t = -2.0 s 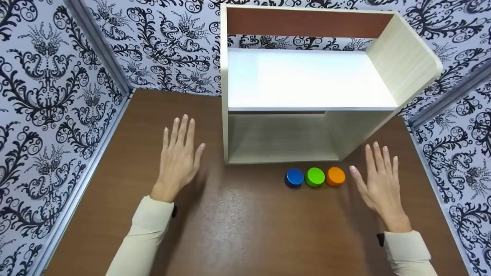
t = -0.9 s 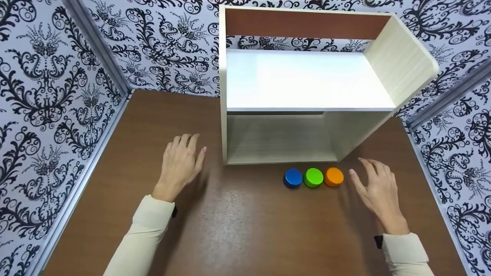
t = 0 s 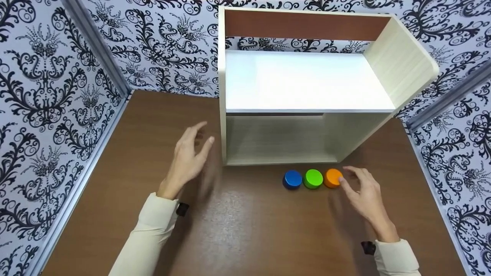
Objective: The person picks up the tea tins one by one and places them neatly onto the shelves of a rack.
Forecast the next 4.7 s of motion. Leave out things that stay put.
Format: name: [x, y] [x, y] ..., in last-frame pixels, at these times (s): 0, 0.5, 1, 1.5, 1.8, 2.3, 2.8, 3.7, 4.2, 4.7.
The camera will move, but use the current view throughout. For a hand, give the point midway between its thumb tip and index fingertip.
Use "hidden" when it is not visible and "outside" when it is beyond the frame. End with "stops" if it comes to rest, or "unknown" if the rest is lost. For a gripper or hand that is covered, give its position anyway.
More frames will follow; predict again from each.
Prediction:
left hand: [212, 132] [208, 93] [217, 69] [227, 65] stops
right hand: [343, 177] [335, 178] [329, 182] [325, 185] [324, 185] [335, 180] [338, 180] [336, 179] stops

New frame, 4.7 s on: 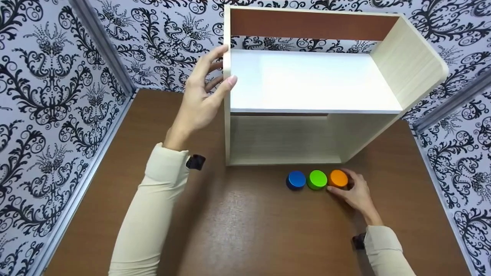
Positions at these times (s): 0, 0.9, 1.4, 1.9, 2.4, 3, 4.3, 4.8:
orange round tea tin: [338, 179] [339, 179] [342, 179] [344, 178] [343, 175] [337, 172] [329, 164] [323, 161]
right hand: [337, 181] [338, 182] [341, 182] [342, 180] [341, 179] [333, 175] [324, 167] [319, 164]

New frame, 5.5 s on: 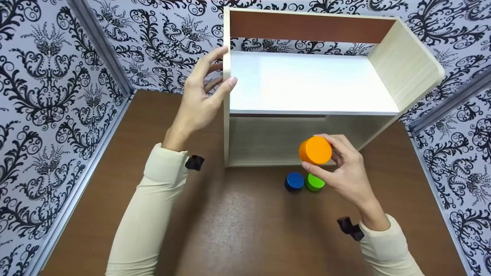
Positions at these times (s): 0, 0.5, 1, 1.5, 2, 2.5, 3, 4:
orange round tea tin: [315, 151] [314, 142] [310, 132] [305, 119] [301, 104] [295, 95] [288, 86] [279, 86]
right hand: [310, 155] [308, 147] [304, 137] [299, 122] [295, 108] [289, 98] [281, 88] [273, 89]

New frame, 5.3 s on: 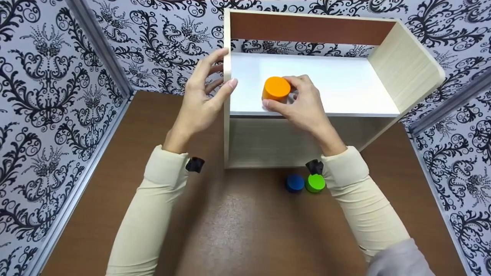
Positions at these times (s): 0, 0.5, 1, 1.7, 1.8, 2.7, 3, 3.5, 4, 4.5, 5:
right hand: [273, 93] [272, 93] [274, 93] [286, 92] [288, 93] [307, 115] [308, 124] [311, 141] [315, 152] [317, 160] [316, 167]

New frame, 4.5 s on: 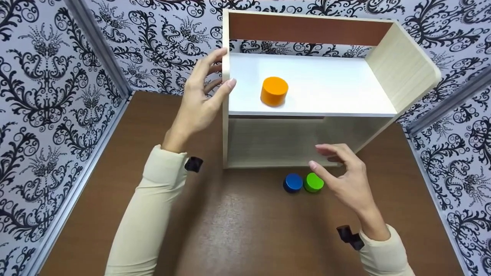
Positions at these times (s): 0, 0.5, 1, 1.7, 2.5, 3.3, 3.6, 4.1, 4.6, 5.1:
right hand: [315, 159] [314, 167] [317, 169] [319, 176] [317, 182] [314, 184] stops

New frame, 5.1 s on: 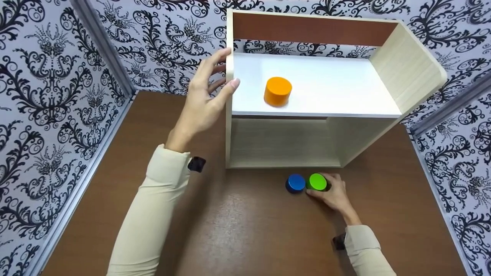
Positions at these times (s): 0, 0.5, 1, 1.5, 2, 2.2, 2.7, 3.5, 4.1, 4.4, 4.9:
green round tea tin: [317, 182] [320, 181] [323, 179] [326, 177] [328, 175] [327, 173] [329, 170] [333, 163] [337, 154] [338, 150] [340, 145]
right hand: [313, 186] [317, 184] [320, 182] [323, 180] [323, 177] [322, 176] [324, 172] [327, 164] [330, 156] [332, 152] [334, 146]

